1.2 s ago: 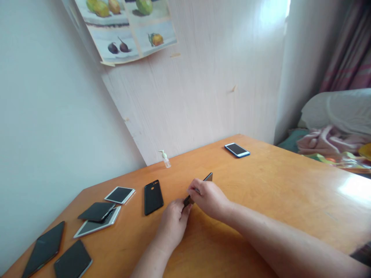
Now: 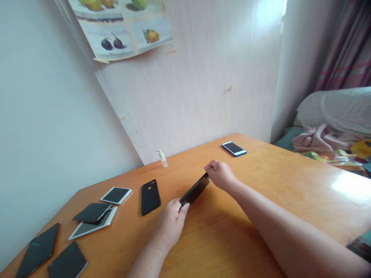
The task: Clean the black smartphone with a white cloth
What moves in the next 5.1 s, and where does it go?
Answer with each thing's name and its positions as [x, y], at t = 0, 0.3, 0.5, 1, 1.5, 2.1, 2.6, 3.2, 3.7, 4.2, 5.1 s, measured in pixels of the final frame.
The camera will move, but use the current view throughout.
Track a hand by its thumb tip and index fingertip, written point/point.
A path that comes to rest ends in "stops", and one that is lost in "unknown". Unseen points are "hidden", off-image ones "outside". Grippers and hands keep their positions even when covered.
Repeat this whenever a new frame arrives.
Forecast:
black smartphone: [195, 190] [191, 194] [193, 191] [188, 189] [185, 195] [188, 198] [189, 205] [186, 212] stops
small white cloth: hidden hidden [207, 173] [206, 171] [204, 176] [203, 179] [198, 188] [187, 198] [183, 195] [184, 202] [179, 203]
left hand: [188, 204]/[189, 210] [188, 204]/[190, 208] [188, 203]/[185, 213] [182, 200]/[178, 211] [182, 202]/[176, 194] [194, 216]/[182, 206] [201, 224]/[182, 214] [180, 198]/[183, 202] [173, 197]/[174, 196] [181, 199]/[179, 200] [172, 195]/[174, 197]
right hand: [205, 169]/[206, 174] [196, 178]/[196, 182] [205, 167]/[206, 170] [205, 166]/[208, 168] [203, 171]/[205, 172] [201, 174]/[203, 174] [194, 180]/[196, 181] [187, 185]/[187, 192] [185, 189]/[189, 192] [182, 196]/[186, 203] [183, 203]/[185, 204]

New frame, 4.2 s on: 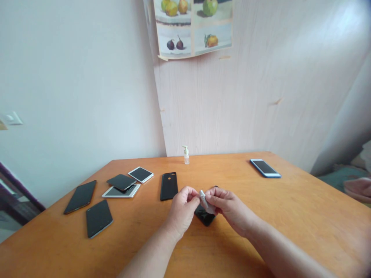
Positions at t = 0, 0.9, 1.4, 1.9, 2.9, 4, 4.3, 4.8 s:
black smartphone: [208, 212] [208, 212] [208, 212] [208, 212] [212, 205] [214, 202] [212, 205] [212, 205]
small white cloth: [206, 202] [201, 201] [205, 196] [205, 198] [218, 194] [210, 220] [222, 196] [218, 193]
left hand: [202, 198]/[200, 198] [195, 190]/[195, 193] [207, 198]/[206, 197] [203, 195]/[199, 196] [209, 227]/[203, 197] stops
right hand: [207, 196]/[208, 203] [205, 202]/[206, 204] [208, 194]/[208, 201] [206, 201]/[202, 202] [221, 197]/[223, 201] [217, 216]/[220, 217] [224, 198]/[228, 202] [221, 194]/[224, 199]

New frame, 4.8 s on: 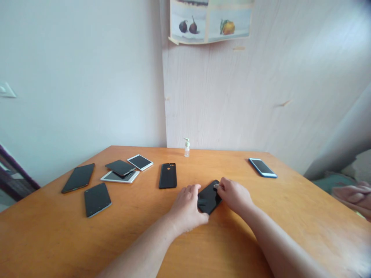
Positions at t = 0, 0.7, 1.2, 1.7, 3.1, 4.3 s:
small white cloth: [216, 186] [210, 196] [216, 184] hidden [206, 204] [213, 187]
left hand: [204, 216]/[202, 189] [204, 216]/[202, 189] [205, 216]/[202, 189] [204, 215]/[200, 183] [203, 216]/[198, 181] [205, 216]/[198, 178]
right hand: [219, 188]/[221, 192] [215, 197]/[217, 200] [217, 185]/[220, 189] [206, 196]/[202, 200] [216, 204]/[214, 206] [214, 188]/[213, 192]

